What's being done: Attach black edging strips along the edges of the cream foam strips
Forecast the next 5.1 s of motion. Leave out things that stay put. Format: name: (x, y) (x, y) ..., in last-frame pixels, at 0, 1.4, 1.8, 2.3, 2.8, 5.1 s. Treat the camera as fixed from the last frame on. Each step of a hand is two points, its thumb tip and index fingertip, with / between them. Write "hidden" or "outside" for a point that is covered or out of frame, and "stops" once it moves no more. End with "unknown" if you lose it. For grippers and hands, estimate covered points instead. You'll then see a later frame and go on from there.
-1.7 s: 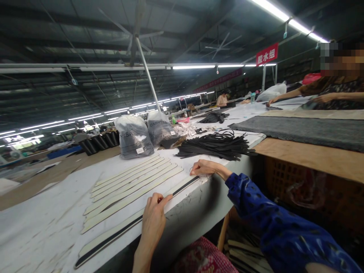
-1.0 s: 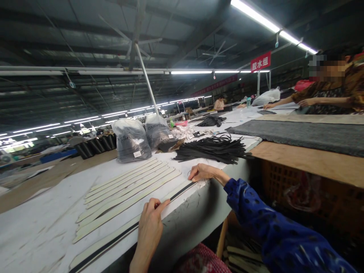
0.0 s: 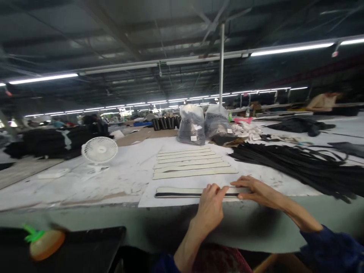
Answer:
cream foam strip: (195, 174) (193, 173) (195, 177) (198, 190) (201, 190) (201, 190)
left hand: (221, 197)/(231, 187) (152, 174)/(155, 168) (151, 177)/(155, 171) unknown
right hand: (237, 196)/(231, 187) (266, 185)/(259, 188) (241, 169)/(235, 167) (259, 183)/(251, 179) (281, 162)/(279, 162) unknown

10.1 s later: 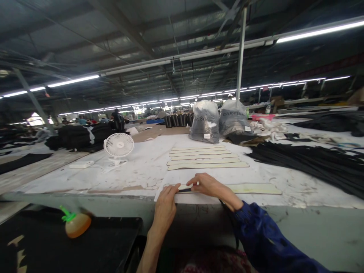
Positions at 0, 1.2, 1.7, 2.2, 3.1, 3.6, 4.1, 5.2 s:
black edging strip: (187, 190) (196, 191) (204, 192) (213, 191) (221, 191) (224, 191) (213, 191) (208, 192)
left hand: (172, 194)/(181, 185) (176, 202)/(184, 191) (192, 195)/(201, 184) (195, 197)/(208, 189) (216, 187)/(224, 184) (220, 188)/(230, 183) (215, 191)/(234, 191) (214, 191)/(232, 191)
right hand: (194, 187)/(187, 186) (210, 189)/(203, 192) (211, 189)/(203, 190) (235, 187)/(227, 188) (234, 189)/(226, 189) (267, 184)/(260, 183) (285, 191)/(276, 188) (285, 182)/(277, 180)

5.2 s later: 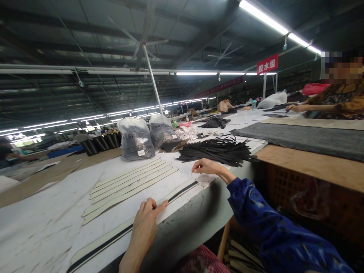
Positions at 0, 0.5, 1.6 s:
black edging strip: (142, 221) (136, 224) (135, 225)
right hand: (196, 173)/(192, 174) (183, 189)/(177, 196) (188, 187)/(186, 191)

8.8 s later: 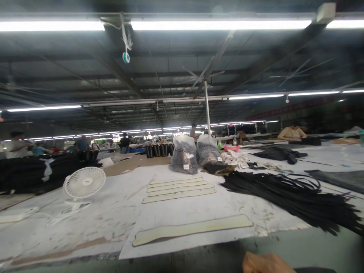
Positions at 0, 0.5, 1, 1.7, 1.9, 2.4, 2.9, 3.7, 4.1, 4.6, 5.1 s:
black edging strip: hidden hidden outside (153, 259) (145, 232) (137, 237) (136, 241) (137, 241) (144, 237) stops

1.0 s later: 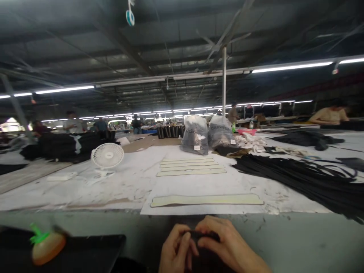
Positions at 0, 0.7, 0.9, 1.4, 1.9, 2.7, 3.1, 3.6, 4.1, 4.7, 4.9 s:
black edging strip: (196, 236) (167, 219) (159, 199) (152, 202) (152, 205) (152, 205) (158, 203) stops
left hand: (186, 229)/(189, 233) (153, 217)/(154, 215) (139, 205)/(140, 202) (146, 206)/(148, 198) (147, 205)/(148, 199) (146, 207)/(153, 202) (145, 209)/(156, 202) (144, 212)/(157, 204) (141, 204)/(145, 201) (149, 206)/(152, 207) (149, 206)/(153, 207)
right hand: (201, 241)/(198, 240) (174, 216)/(169, 217) (164, 199)/(160, 200) (156, 199)/(152, 202) (156, 202)/(152, 207) (157, 201)/(153, 208) (166, 196)/(162, 197) (173, 200)/(167, 204) stops

